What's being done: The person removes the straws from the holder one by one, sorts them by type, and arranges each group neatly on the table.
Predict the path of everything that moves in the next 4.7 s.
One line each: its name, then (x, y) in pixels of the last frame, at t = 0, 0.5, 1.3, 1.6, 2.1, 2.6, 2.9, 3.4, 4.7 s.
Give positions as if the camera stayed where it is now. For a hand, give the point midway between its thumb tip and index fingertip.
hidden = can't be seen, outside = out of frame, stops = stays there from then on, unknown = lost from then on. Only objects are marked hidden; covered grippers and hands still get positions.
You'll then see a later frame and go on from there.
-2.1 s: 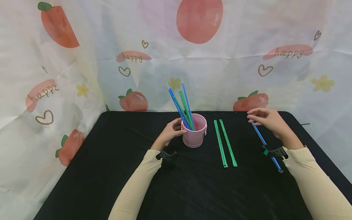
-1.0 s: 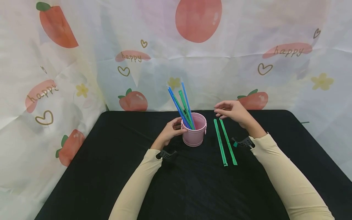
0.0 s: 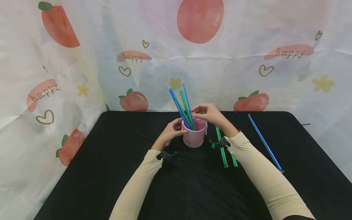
green wrapped straw: (185, 115) (185, 115) (185, 115) (185, 114) (185, 114) (186, 113) (187, 112) (189, 108) (197, 94)
right hand: (198, 114) (193, 114) (191, 118) (192, 119) (193, 117) (194, 114) (194, 112) (196, 108) (204, 93)

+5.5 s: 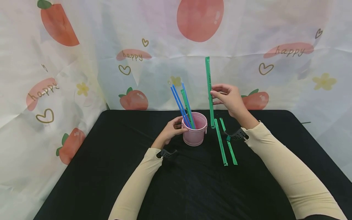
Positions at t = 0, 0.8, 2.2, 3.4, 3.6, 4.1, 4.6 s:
green wrapped straw: (210, 93) (226, 108) (239, 130) (240, 136) (239, 136) stops
right hand: (216, 90) (231, 103) (243, 123) (244, 128) (243, 129) (242, 130) (241, 131)

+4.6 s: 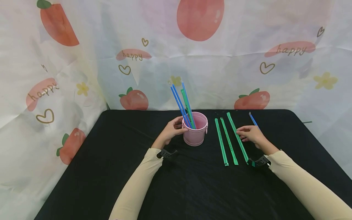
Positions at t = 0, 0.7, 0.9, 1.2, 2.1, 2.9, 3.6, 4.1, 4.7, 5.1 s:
right hand: (242, 131) (241, 132) (241, 133) (240, 133) (241, 134) (243, 132) (245, 129) (241, 127) (236, 122) (232, 116)

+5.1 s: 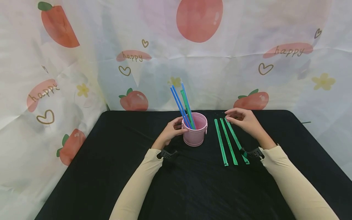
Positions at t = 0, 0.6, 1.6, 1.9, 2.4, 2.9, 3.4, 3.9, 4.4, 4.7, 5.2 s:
right hand: (232, 117) (221, 111) (204, 110) (200, 111) (194, 112) (191, 112) (191, 113) (190, 114) (190, 115) (189, 116) (188, 118)

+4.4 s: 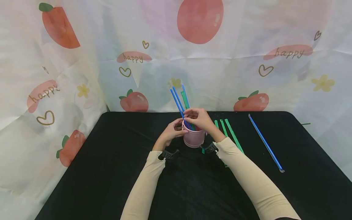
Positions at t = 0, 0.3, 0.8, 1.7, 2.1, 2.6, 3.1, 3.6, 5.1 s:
blue wrapped straw: (183, 110) (183, 110) (182, 110) (184, 109) (187, 107) (190, 105) (193, 101) (196, 96) (217, 90)
right hand: (190, 116) (190, 117) (189, 119) (192, 116) (193, 113) (196, 111) (199, 105) (202, 99) (222, 93)

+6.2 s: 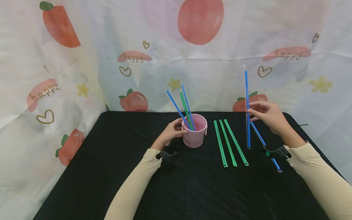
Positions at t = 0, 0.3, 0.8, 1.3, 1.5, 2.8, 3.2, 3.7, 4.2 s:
blue wrapped straw: (247, 109) (255, 112) (263, 118) (269, 125) (272, 127) (274, 135) (273, 138) stops
right hand: (252, 109) (259, 112) (267, 118) (272, 123) (275, 125) (277, 131) (275, 134) (276, 135) (276, 137)

